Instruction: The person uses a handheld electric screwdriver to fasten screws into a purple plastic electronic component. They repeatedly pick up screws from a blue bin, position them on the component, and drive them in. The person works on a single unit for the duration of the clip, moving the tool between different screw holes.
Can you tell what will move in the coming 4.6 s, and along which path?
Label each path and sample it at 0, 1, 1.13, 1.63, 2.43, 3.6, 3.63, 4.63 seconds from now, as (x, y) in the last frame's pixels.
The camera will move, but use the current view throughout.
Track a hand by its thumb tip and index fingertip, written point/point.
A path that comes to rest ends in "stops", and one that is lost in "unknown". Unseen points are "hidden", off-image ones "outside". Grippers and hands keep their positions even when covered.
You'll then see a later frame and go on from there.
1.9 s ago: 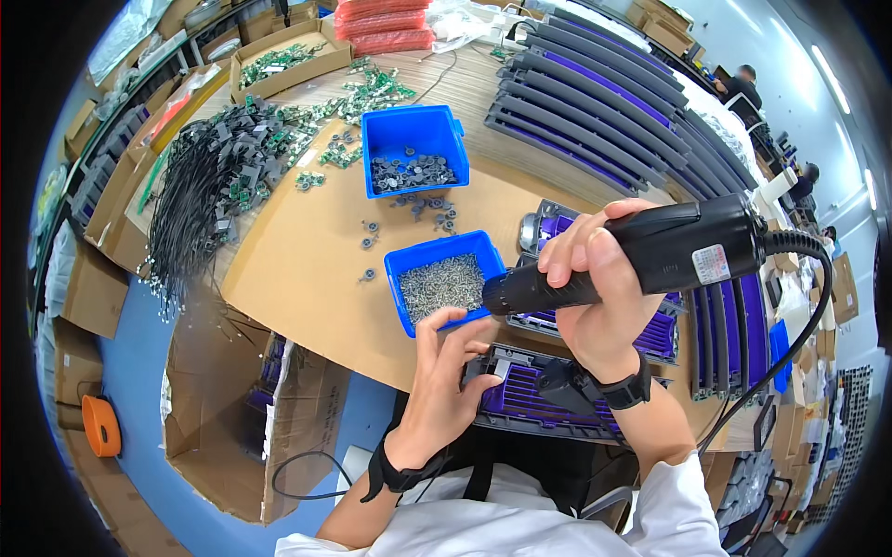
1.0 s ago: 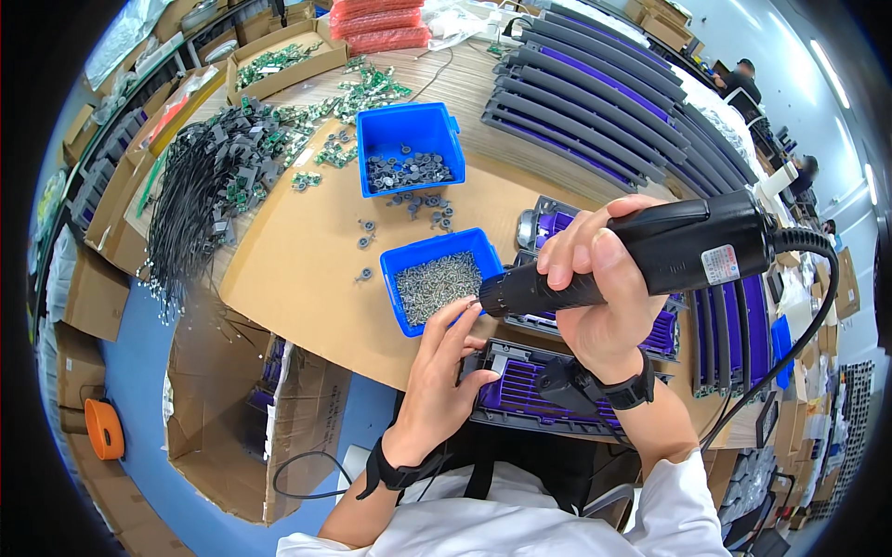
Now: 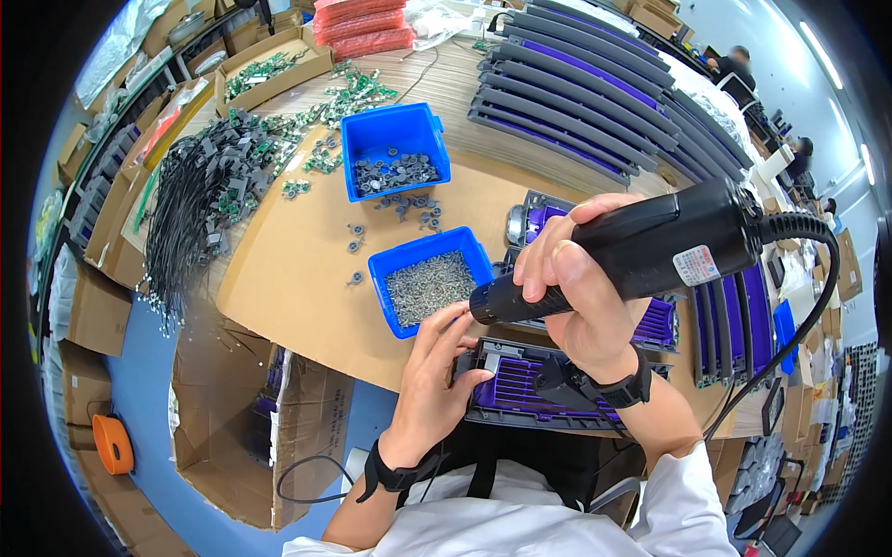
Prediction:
black electric screwdriver: (624, 255) (614, 299) (606, 301) (643, 288) (639, 275) (605, 302) (602, 303) (611, 327)
left hand: (487, 375)/(476, 314) (488, 371)/(486, 339) (486, 371)/(484, 340) (487, 370)/(480, 340) (488, 375)/(486, 337) stops
right hand: (544, 251)/(569, 203) (482, 341)/(513, 284) (479, 341)/(507, 286) (515, 312)/(554, 251) (525, 286)/(552, 240) (475, 342)/(507, 291) (475, 341)/(506, 293) (497, 385)/(523, 315)

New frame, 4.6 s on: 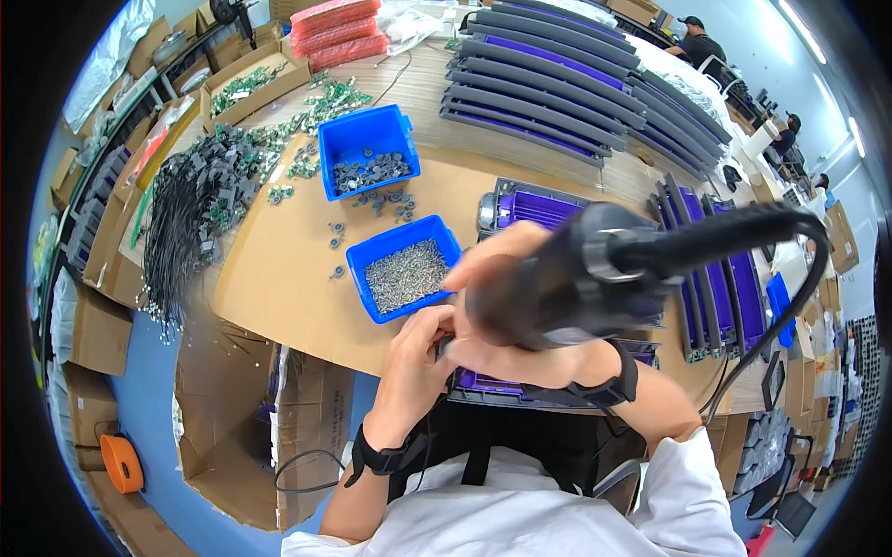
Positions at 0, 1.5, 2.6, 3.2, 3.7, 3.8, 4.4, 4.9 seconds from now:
black electric screwdriver: (557, 285) (756, 420) (758, 414) (754, 416) (749, 413) (749, 411) (744, 421) (747, 428)
purple and gray grille housing: (537, 383) (572, 339) (525, 161) (531, 171) stops
left hand: (466, 350)/(461, 316) (449, 347)/(458, 321) (454, 128)/(441, 125) (428, 139)/(427, 123) (471, 161)/(475, 159) (491, 151)/(494, 148) (516, 178)/(521, 163) (530, 336)/(547, 311)
right hand: (452, 348)/(469, 278) (773, 420)/(779, 404) (760, 417)/(770, 395) (753, 420)/(768, 397) (747, 416)/(760, 394) (746, 414)/(758, 393) (743, 422)/(751, 404) (750, 428)/(762, 409)

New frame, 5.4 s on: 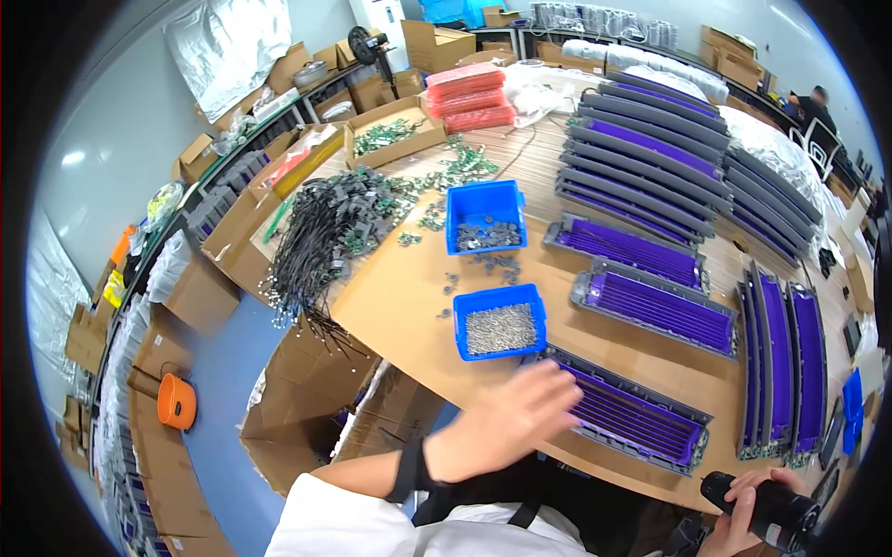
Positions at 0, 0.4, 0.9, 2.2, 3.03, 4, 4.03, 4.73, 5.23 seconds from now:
black electric screwdriver: (761, 507) (728, 498) (675, 460) (702, 402) (559, 338) (558, 356) (557, 356) (558, 359) (538, 353)
purple and gray grille housing: (623, 414) (623, 414) (623, 414) (623, 414) (623, 414) (606, 421) (606, 420) (607, 420) (594, 414)
small gray part with black wire: hidden hidden (342, 217) (552, 380) (542, 378) hidden hidden hidden hidden
left hand: (559, 412)/(564, 388) (360, 255)/(353, 245) (348, 218)/(345, 213) (542, 385)/(550, 386) (542, 390)/(543, 391) (542, 404)/(549, 377) (542, 405)/(550, 377) (541, 407)/(549, 383) (524, 393)/(530, 372)
right hand: (748, 483)/(775, 466) (692, 469)/(721, 450) (663, 470)/(685, 445) (660, 424)/(689, 382) (583, 359)/(591, 333) (572, 385)/(587, 353) (573, 385)/(587, 353) (565, 386)/(585, 361) (562, 382)/(561, 351)

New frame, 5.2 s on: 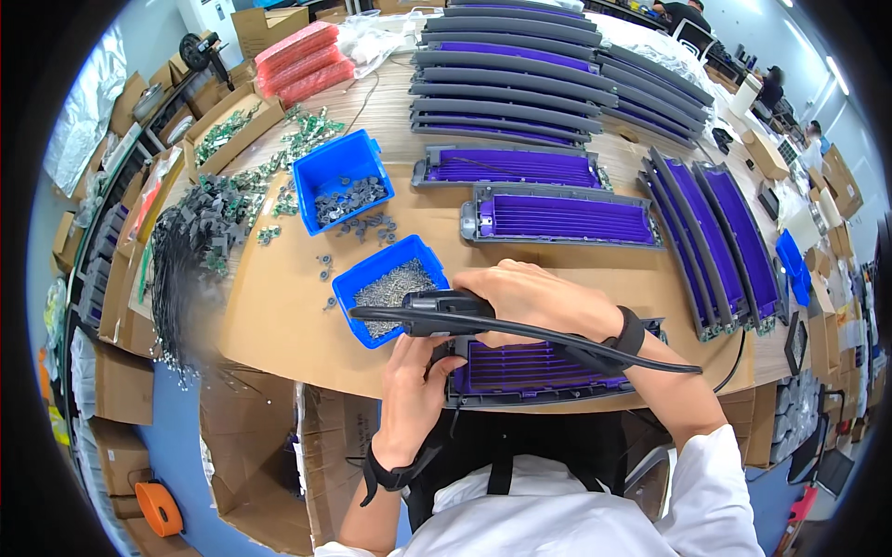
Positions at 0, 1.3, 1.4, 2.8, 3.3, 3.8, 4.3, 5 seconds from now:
black electric screwdriver: (449, 312) (505, 225) (500, 227) (523, 217) (536, 223) (541, 222) (606, 258) (590, 271)
purple and gray grille housing: (548, 368) (512, 368) (509, 368) (509, 366) (514, 365) (518, 365) stops
left hand: (451, 358)/(448, 335) (462, 361)/(457, 331) (462, 360)/(457, 331) (466, 363)/(435, 307) (464, 364)/(438, 313) (464, 363)/(448, 321) (461, 363)/(455, 335) (464, 358)/(455, 332)
right hand: (488, 335)/(473, 301) (432, 249)/(448, 200) (425, 256)/(440, 207) (467, 232)/(484, 176) (460, 242)/(479, 192) (460, 247)/(479, 200) (505, 298)/(533, 243) (494, 315)/(507, 264)

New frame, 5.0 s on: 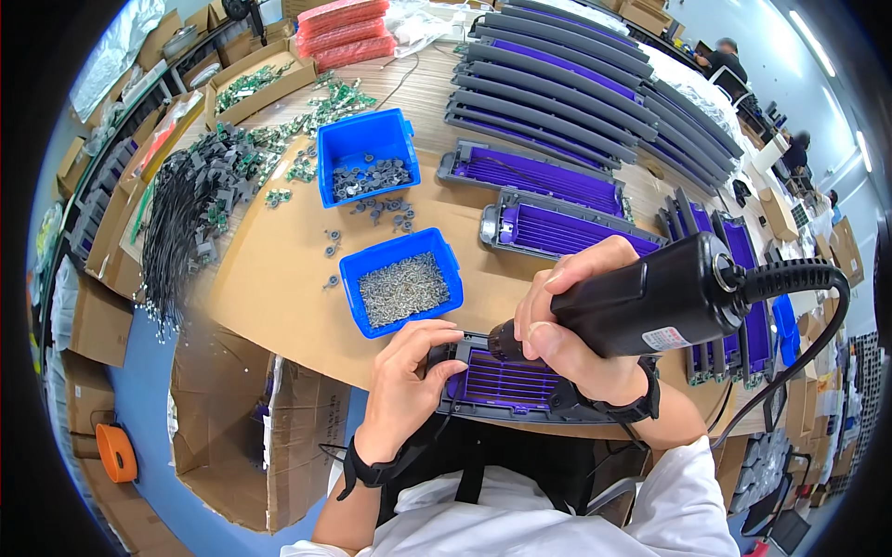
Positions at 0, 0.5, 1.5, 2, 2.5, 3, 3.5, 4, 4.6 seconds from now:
black electric screwdriver: (624, 304) (606, 281) (593, 260) (592, 274) (589, 228) (457, 327) (457, 322) (462, 316) (552, 249)
right hand: (521, 329)/(543, 279) (497, 339)/(529, 284) (503, 323)/(521, 273) (489, 332)/(516, 285) (519, 280)/(535, 236) (492, 344)/(481, 313) (490, 346)/(481, 316) (491, 346)/(482, 310) (584, 242)/(524, 241)

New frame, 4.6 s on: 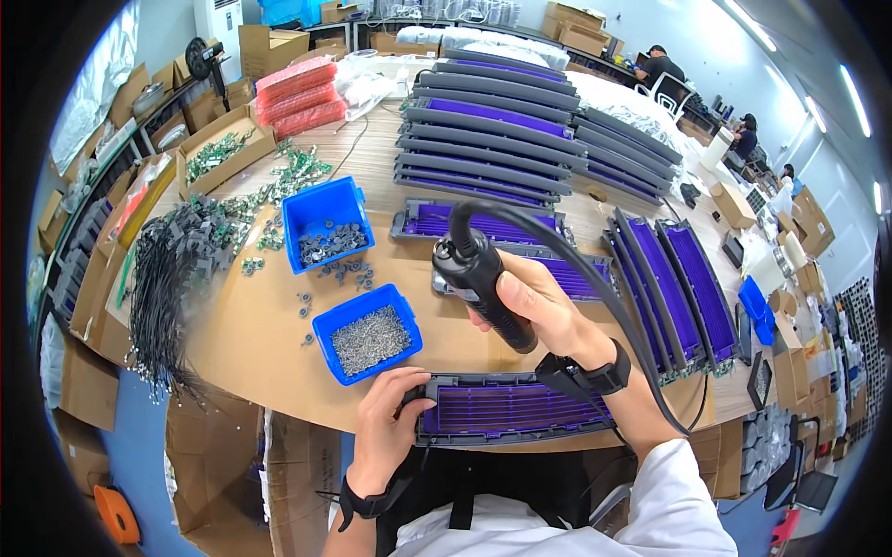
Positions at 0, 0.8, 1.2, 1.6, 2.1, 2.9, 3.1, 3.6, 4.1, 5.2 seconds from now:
black electric screwdriver: (484, 290) (549, 297) (535, 295) (516, 281) (540, 305) (543, 307) (547, 299) (557, 262) (445, 334) (432, 351)
right hand: (504, 280)/(463, 286) (467, 339)/(483, 295) (459, 330)/(478, 291) (445, 338)/(462, 299) (490, 375)/(476, 322) (506, 338)/(506, 282) (526, 335)/(500, 273) (645, 243)/(501, 228) (459, 367)/(461, 322) (458, 375)/(446, 343)

